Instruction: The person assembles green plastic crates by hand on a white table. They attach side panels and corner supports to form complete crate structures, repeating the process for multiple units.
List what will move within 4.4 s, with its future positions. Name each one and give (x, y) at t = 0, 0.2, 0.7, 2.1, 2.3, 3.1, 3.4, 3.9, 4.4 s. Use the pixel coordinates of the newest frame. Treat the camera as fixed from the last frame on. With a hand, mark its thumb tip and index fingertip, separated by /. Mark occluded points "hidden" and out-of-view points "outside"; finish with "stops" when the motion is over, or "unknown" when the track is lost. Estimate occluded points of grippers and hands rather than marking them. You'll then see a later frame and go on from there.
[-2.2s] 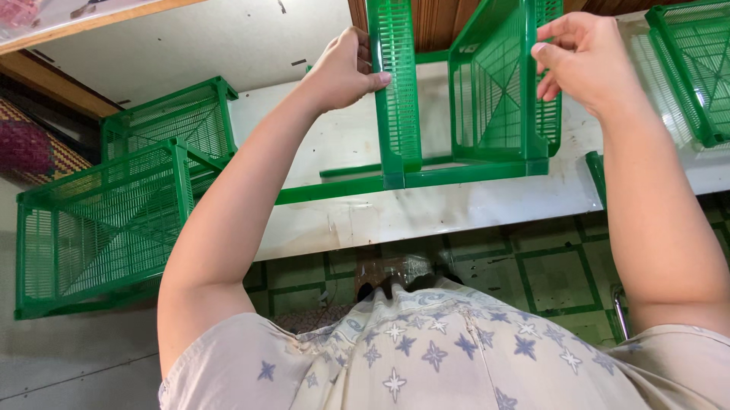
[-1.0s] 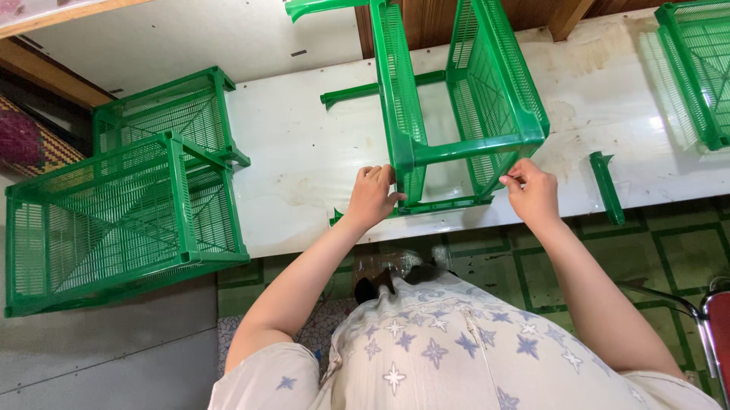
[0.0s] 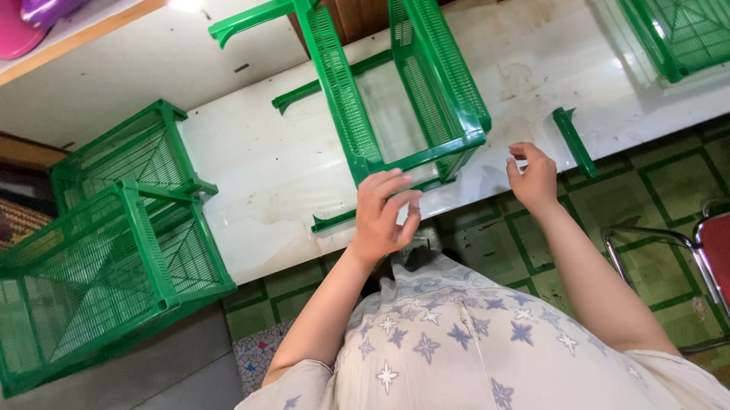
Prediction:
green two-tier plastic rack: (388, 102) (388, 102) (388, 102) (388, 102) (388, 102) (413, 91) stops
green plastic corner support: (574, 142) (574, 142) (570, 131) (446, 140) (385, 170) (327, 199) (313, 217) (311, 212) (317, 209)
left hand: (414, 201)/(416, 193) (465, 199)/(476, 191) (503, 187)/(514, 177) (451, 173)/(467, 142) (426, 181)/(414, 139) (352, 199)/(338, 190) (364, 199)/(346, 194) (367, 186)/(354, 195) (369, 182)/(361, 197)
right hand: (509, 159)/(512, 147) (543, 155)/(550, 139) (552, 172)/(570, 149) (472, 149)/(481, 112) (437, 165)/(433, 131) (401, 184)/(417, 151) (399, 189)/(424, 157) (397, 190)/(423, 158) (398, 193)/(426, 163)

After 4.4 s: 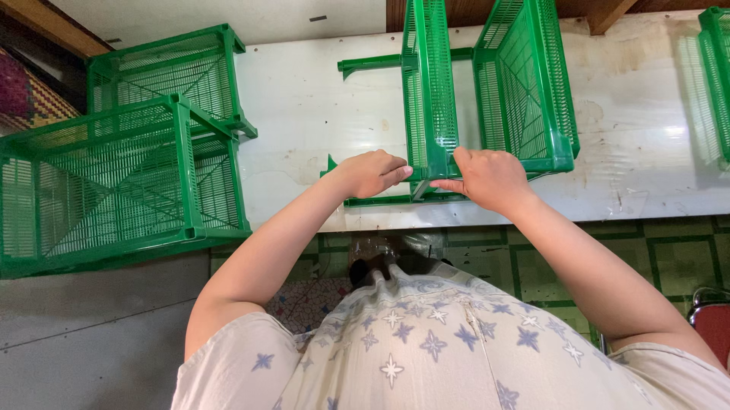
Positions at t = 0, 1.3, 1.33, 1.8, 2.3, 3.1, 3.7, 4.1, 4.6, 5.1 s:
green two-tier plastic rack: (481, 100) (482, 95) (482, 94) (481, 89) (483, 76) (486, 80) (479, 77) (475, 76) (484, 90) (478, 105)
green plastic corner support: (371, 175) (372, 177) (371, 175) (373, 179) (375, 167) (375, 168) (368, 165) (364, 158) (409, 148) (492, 165)
left hand: (410, 169)/(394, 181) (422, 177)/(398, 184) (422, 176)/(399, 184) (422, 174)/(402, 183) (424, 169)/(406, 182) (428, 171)/(404, 187) (418, 163)/(398, 167) (405, 176)/(408, 163) (361, 209)/(359, 204) (317, 176)/(305, 161)
right hand: (433, 188)/(469, 169) (443, 191)/(477, 169) (442, 192)/(477, 169) (442, 189)/(478, 167) (439, 189)/(474, 167) (435, 193)/(470, 171) (423, 181)/(464, 166) (422, 178)/(461, 158) (458, 176)/(502, 168) (509, 195)/(534, 187)

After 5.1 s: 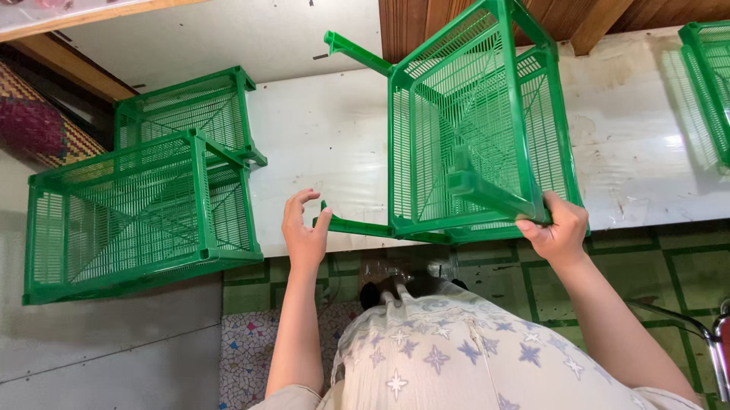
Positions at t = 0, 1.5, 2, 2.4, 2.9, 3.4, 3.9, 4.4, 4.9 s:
green two-tier plastic rack: (479, 137) (483, 130) (500, 152) stops
green plastic corner support: (496, 195) (629, 181) (651, 177) stops
green slotted plastic tray: (711, 85) (711, 85) (711, 85) (711, 85) (711, 85) (711, 85) (711, 85) outside outside
left hand: (327, 209)/(316, 195) (456, 200)/(453, 174) (475, 203)/(468, 156) (566, 241)/(584, 220) outside outside (729, 221)/outside (728, 179)/(703, 177) (707, 183)/(681, 172)
right hand: (515, 222)/(541, 213) (570, 212)/(561, 200) (580, 232)/(604, 217) (677, 268)/(706, 252) outside outside outside outside outside

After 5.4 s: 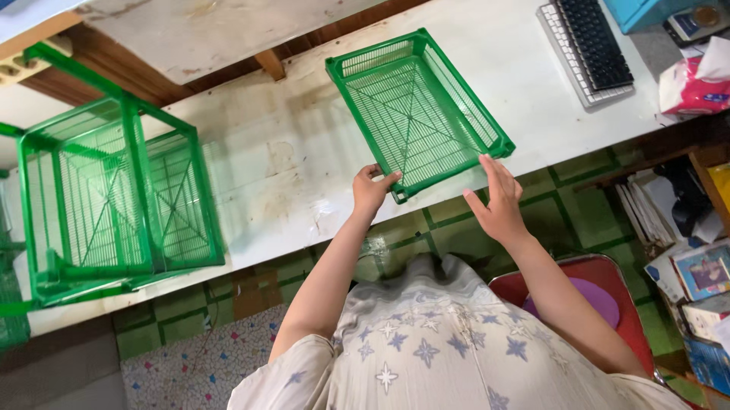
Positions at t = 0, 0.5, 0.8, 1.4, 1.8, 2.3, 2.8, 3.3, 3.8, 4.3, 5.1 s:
green slotted plastic tray: (416, 114) (372, 164) (335, 190) (227, 245) (80, 292) outside outside outside outside outside outside
left hand: (397, 174)/(385, 170) (339, 246)/(327, 232) (297, 288)/(286, 269) (197, 373)/(180, 353) outside outside outside outside outside outside outside
right hand: (466, 193)/(483, 158) (446, 182)/(466, 151) (405, 205)/(406, 193) (321, 252)/(319, 240) (220, 275)/(213, 258) (101, 302)/(50, 252) (32, 260)/outside (24, 221)/outside (17, 150)/outside (30, 113)/(16, 96) outside

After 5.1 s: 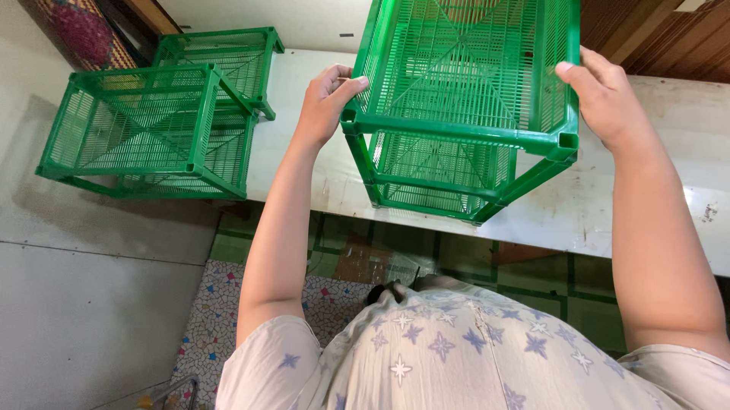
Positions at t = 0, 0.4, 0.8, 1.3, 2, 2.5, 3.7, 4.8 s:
green two-tier plastic rack: (439, 154) (439, 154) (439, 154) (460, 155) (502, 141) (543, 144) (546, 121) (531, 122)
green plastic corner support: (530, 179) (530, 179) (530, 171) (570, 162) (567, 144) (517, 142) (428, 175) (396, 142)
green slotted plastic tray: (460, 48) (457, 44) (455, 39) (457, 51) (436, 75) (421, 98) (408, 115) (386, 116)
left hand: (363, 79)/(364, 77) (391, 109)/(379, 69) (478, 153)/(488, 120) (484, 145)/(499, 123) (442, 163)/(453, 139) (418, 177)/(419, 160) (397, 204)/(388, 192) (378, 148)/(387, 149)
right hand: (563, 68)/(550, 53) (578, 142)/(571, 117) (500, 191)/(498, 173) (524, 196)/(523, 182) (558, 199)/(554, 180) (555, 194)/(549, 170) (470, 198)/(466, 186) (398, 194)/(409, 177)

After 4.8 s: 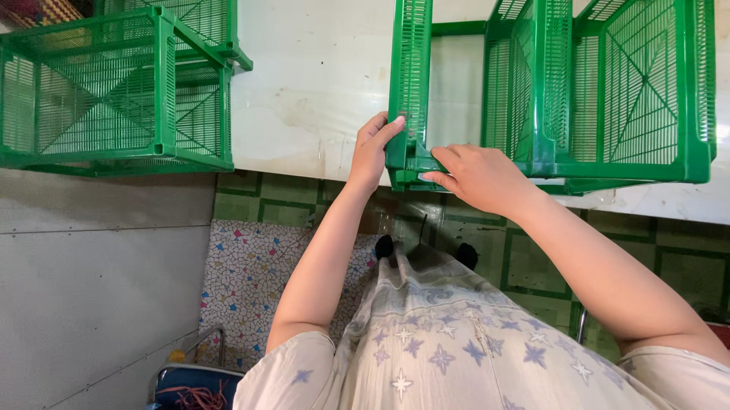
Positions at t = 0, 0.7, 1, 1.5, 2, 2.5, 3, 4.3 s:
green two-tier plastic rack: (593, 91) (596, 77) (596, 75) (600, 80) (607, 77) (603, 69) (585, 61) (641, 98)
green plastic corner support: (473, 166) (472, 163) (473, 167) (479, 178) (484, 177) (485, 168) (470, 150) (454, 228)
green slotted plastic tray: (409, 80) (408, 70) (411, 71) (419, 79) (422, 74) (425, 62) (416, 57) (402, 93)
left hand: (399, 119)/(408, 119) (399, 121)/(408, 113) (401, 121)/(411, 112) (412, 133)/(421, 119) (419, 137)/(423, 125) (430, 126)/(419, 104) (409, 55)/(410, 47) (395, 153)/(388, 128)
right hand: (427, 179)/(438, 157) (426, 177)/(434, 153) (426, 181)/(438, 157) (429, 191)/(449, 174) (432, 192)/(453, 177) (443, 160)/(451, 142) (528, 39)/(549, 22) (515, 137)/(547, 121)

